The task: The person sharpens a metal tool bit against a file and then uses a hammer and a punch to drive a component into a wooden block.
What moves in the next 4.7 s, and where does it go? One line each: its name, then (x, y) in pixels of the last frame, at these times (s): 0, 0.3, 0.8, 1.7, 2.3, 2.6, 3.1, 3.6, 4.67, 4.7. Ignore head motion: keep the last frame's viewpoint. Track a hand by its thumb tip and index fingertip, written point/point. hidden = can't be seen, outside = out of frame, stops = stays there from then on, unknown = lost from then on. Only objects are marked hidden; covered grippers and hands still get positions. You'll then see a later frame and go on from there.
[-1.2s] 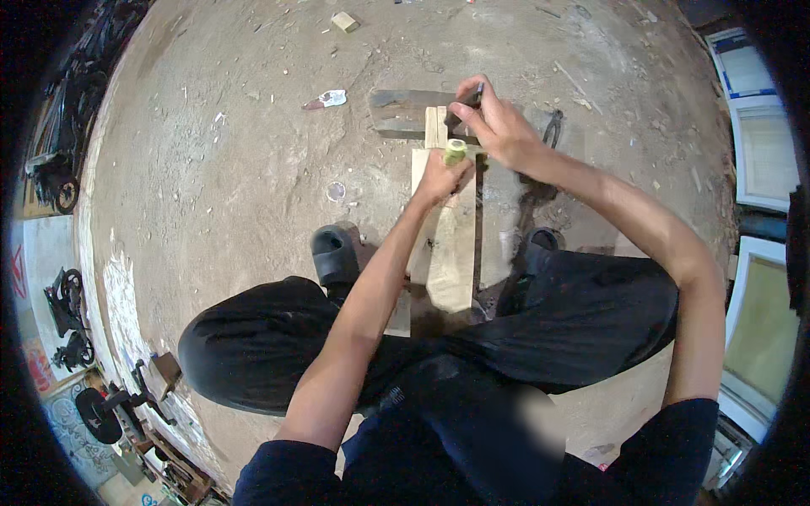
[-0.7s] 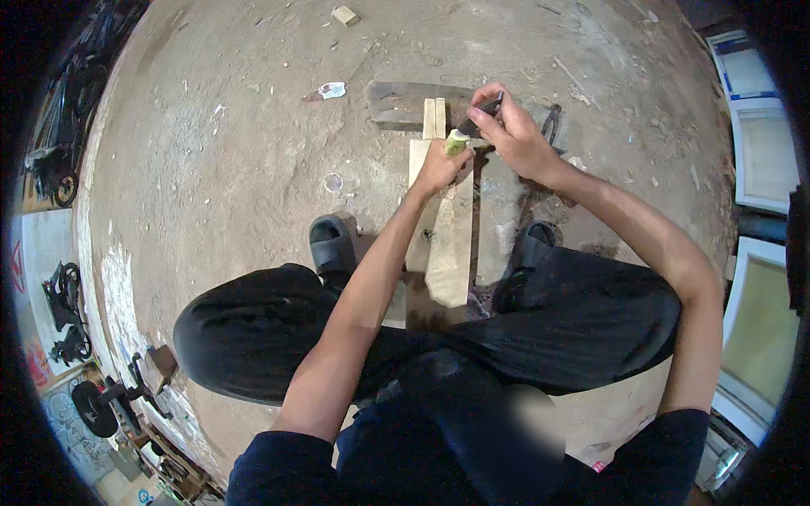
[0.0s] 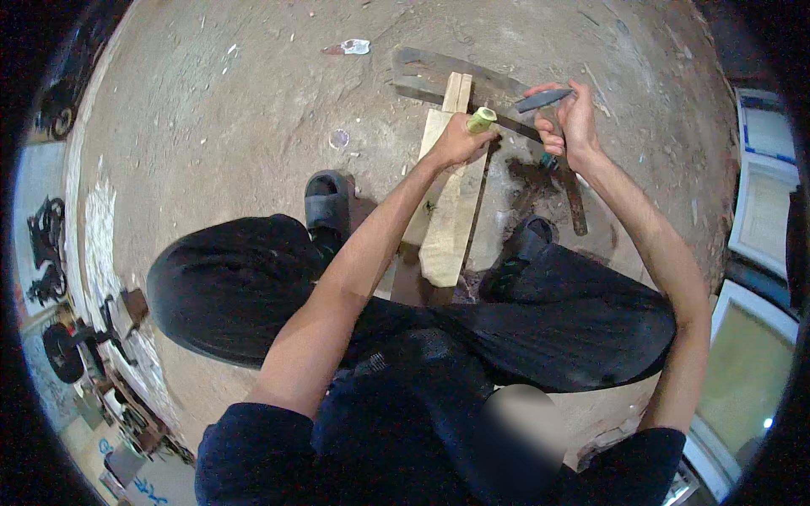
hammer with wooden handle: (557, 126) (532, 140) (534, 124) (531, 128) (529, 121) (521, 119) (549, 120) (551, 109) (559, 113) (564, 114)
chisel with yellow-green handle: (480, 123) (484, 122) (491, 124) (484, 122) (486, 124) (486, 123) (498, 138) (500, 132) (504, 129) (506, 130)
left hand: (496, 134)/(487, 139) (497, 135)/(488, 139) (500, 137)/(494, 139) (498, 138)/(490, 140) (498, 139)/(490, 140) (501, 137)/(493, 140) (510, 147)/(503, 145) (512, 144)/(502, 142) stops
right hand: (574, 83)/(531, 98) (530, 92)/(516, 122) (530, 77)/(514, 90) (535, 75)/(494, 106) (530, 77)/(491, 103) (516, 89)/(496, 108) (501, 152)/(530, 122) (500, 143)/(531, 117) (507, 144)/(536, 120) (508, 143)/(536, 119)

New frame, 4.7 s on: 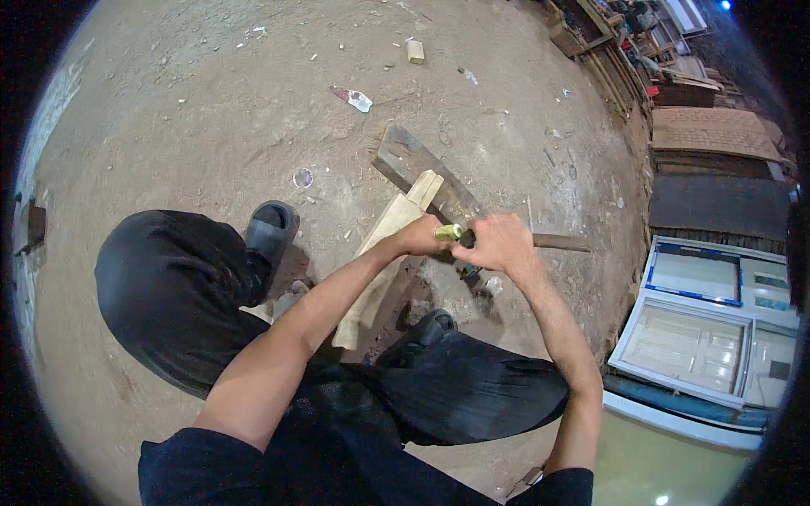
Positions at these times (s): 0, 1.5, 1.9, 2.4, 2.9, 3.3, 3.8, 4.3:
hammer with wooden handle: (509, 239) (494, 251) (508, 237) (497, 242) (502, 235) (523, 239) (501, 247) (494, 260)
right hand: (457, 249)/(483, 236) (456, 259)/(472, 240) (486, 241)/(475, 206) (483, 243)/(464, 210) (493, 237)/(486, 222) (514, 247)/(510, 237) (510, 253)/(507, 242) (447, 253)/(454, 214)

